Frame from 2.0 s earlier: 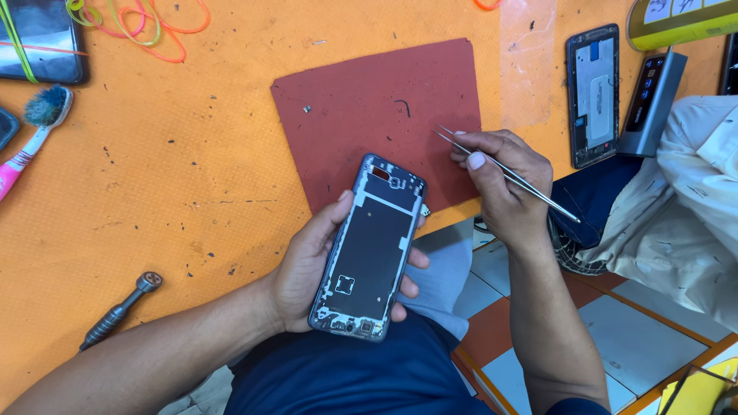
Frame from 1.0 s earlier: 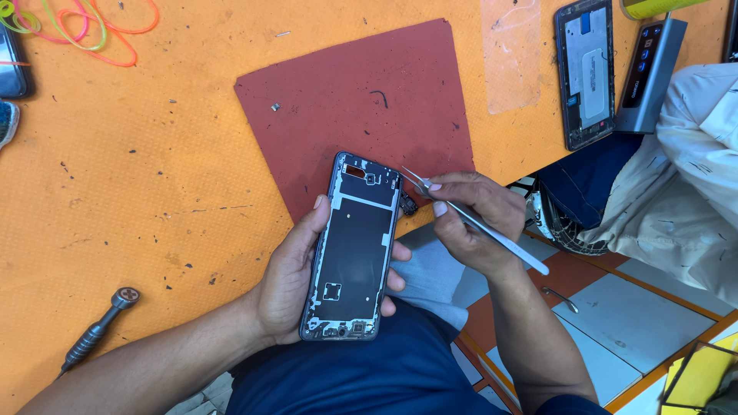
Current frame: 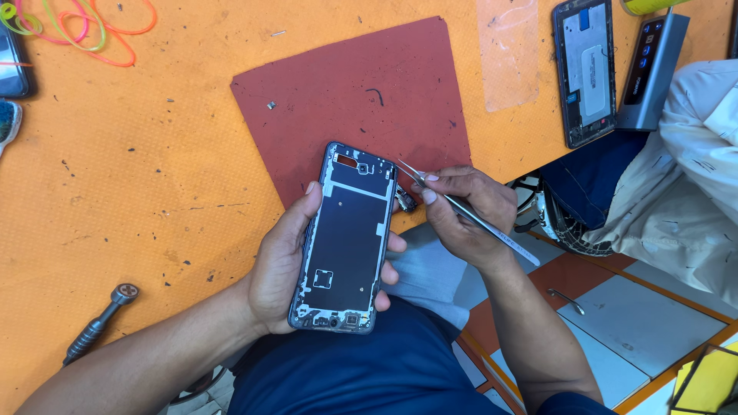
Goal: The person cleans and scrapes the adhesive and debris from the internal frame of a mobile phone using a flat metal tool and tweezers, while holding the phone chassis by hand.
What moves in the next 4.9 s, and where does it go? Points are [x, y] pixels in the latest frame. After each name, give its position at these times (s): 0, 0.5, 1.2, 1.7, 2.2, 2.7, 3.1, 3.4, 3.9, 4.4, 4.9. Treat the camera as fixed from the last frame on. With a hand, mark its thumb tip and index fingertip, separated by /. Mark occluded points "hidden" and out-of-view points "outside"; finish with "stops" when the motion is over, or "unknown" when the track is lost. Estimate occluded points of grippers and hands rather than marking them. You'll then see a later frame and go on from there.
metal tweezers: [467, 212] [475, 215] [462, 220] [468, 220] [474, 206] [516, 169] [420, 131] [396, 153] [404, 151] [421, 114] [353, 118]
right hand: [425, 188]/[432, 185] [434, 185]/[443, 182] [421, 190]/[431, 187] [426, 191]/[436, 189] [430, 182]/[433, 178] [490, 145]/[459, 137] [394, 163]/[400, 162] [401, 170]/[408, 160] [411, 170]/[419, 158] [410, 124]/[410, 130] [349, 140]/[365, 143]

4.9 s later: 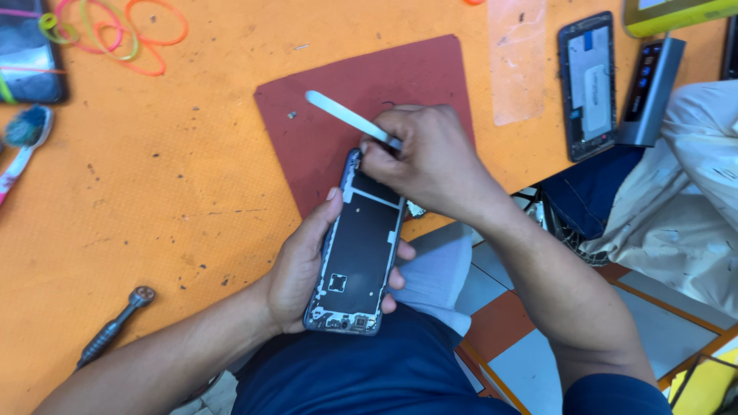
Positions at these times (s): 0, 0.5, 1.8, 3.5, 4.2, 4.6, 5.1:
black phone chassis: [357, 243] [357, 243] [359, 247] [370, 257] [360, 233] stops
metal tweezers: [369, 128] [369, 129] [370, 140] hidden [468, 197] [475, 209] [468, 212]
left hand: [330, 188]/[400, 223] [330, 188]/[398, 223] [335, 194]/[401, 222] [348, 199]/[413, 235] [324, 178]/[403, 208] [322, 181]/[400, 204] [327, 178]/[406, 201]
right hand: [365, 148]/[378, 151] [377, 159]/[376, 153] [367, 164]/[375, 156] outside [437, 176]/[442, 162] [437, 183]/[449, 177] [428, 188]/[448, 192]

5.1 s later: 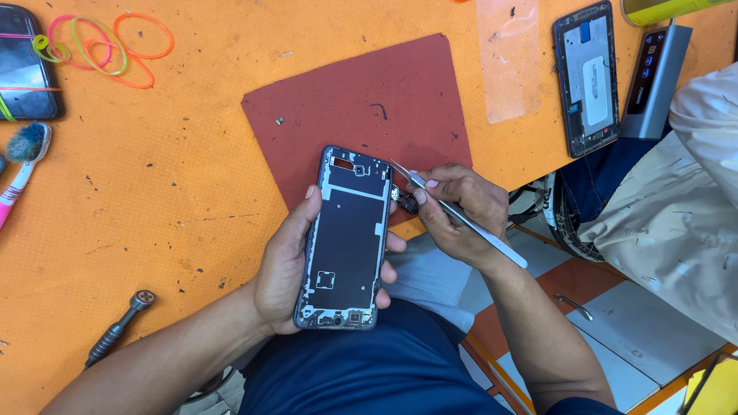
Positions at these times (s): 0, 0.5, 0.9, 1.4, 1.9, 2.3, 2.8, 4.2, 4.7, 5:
metal tweezers: [458, 214] [459, 214] [463, 209] [468, 204] [464, 207] [467, 206] [459, 205] [459, 144] [425, 122] [427, 123]
left hand: [310, 185]/[391, 206] [303, 186]/[390, 210] [302, 182]/[393, 207] [303, 179]/[392, 205] [300, 178]/[390, 202] [298, 179]/[387, 204] [297, 180]/[391, 203] [292, 182]/[380, 207] [289, 183]/[375, 202] [288, 182]/[375, 203]
right hand: [417, 190]/[437, 194] [419, 193]/[437, 192] [422, 190]/[440, 190] [427, 191]/[440, 188] [425, 191]/[438, 186] [428, 193]/[441, 188] [416, 188]/[430, 185] [396, 142]/[415, 117] [360, 136]/[377, 114] [361, 137]/[378, 116]

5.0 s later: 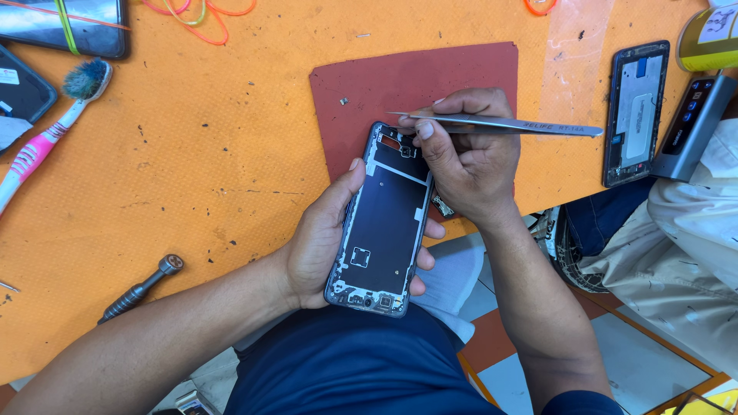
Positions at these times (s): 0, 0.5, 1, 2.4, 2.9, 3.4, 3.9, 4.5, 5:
metal tweezers: [496, 122] [491, 146] [498, 145] [519, 172] [501, 193] [500, 189] [487, 179] [507, 185] [518, 182]
right hand: [427, 125]/[447, 107] [418, 134]/[436, 124] [429, 136]/[446, 125] [446, 158]/[473, 151] [441, 164]/[466, 165] [439, 165]/[465, 164] [424, 158]/[446, 153] [436, 163]/[461, 162] [452, 158]/[478, 161]

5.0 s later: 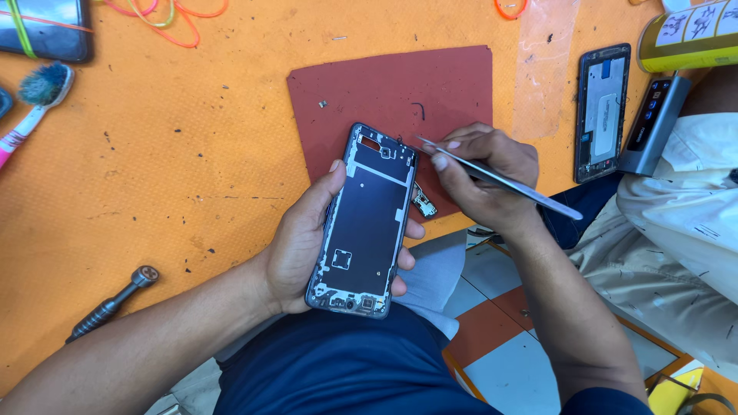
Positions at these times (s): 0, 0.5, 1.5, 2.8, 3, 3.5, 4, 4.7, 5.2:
metal tweezers: [499, 178] [503, 189] [492, 192] [436, 112] [427, 120] [448, 161] [496, 190] [571, 254] [616, 173]
right hand: [435, 155]/[461, 158] [445, 160]/[466, 163] [431, 163]/[456, 170] [402, 141]/[406, 113] [404, 145]/[407, 132] [445, 163]/[437, 149] [459, 187]/[465, 190] [511, 256]/[505, 262] [588, 151]/[577, 144]

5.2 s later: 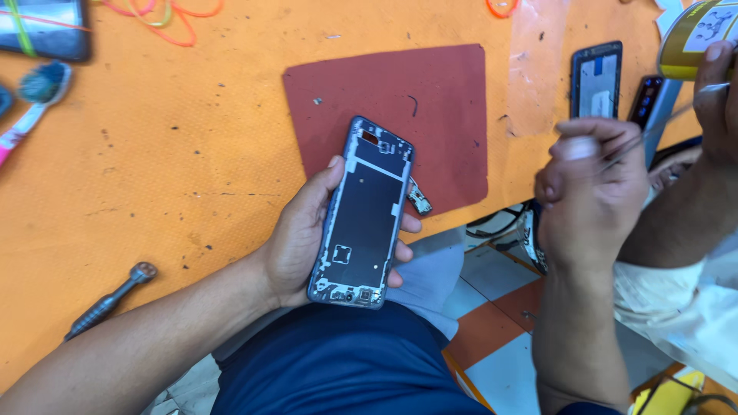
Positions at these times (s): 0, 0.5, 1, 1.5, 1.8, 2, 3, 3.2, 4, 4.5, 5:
black phone chassis: [361, 212] [353, 220] [359, 227] [359, 228] [360, 229] [357, 229] [361, 228] [358, 229] stops
metal tweezers: [605, 161] [554, 169] [473, 137] [468, 143] [469, 148] [462, 146] [469, 133] [467, 137] [457, 158] [452, 169] [444, 179]
left hand: [331, 154]/[408, 185] [319, 174]/[396, 194] [323, 191]/[399, 202] [322, 188]/[399, 202] [323, 189]/[401, 202] [324, 186]/[400, 201] [325, 188]/[402, 201] [323, 187]/[399, 202] [296, 180]/[395, 213] [293, 178]/[392, 216] [290, 177]/[389, 214]
right hand: [577, 140]/[567, 135] [494, 149]/[490, 137] [407, 139]/[421, 121] [402, 134]/[420, 129] [403, 136]/[419, 134] [394, 139]/[410, 136] [395, 128]/[416, 132] [389, 134]/[410, 135] [373, 157]/[394, 160] [357, 179]/[379, 175] [352, 204]/[376, 200]

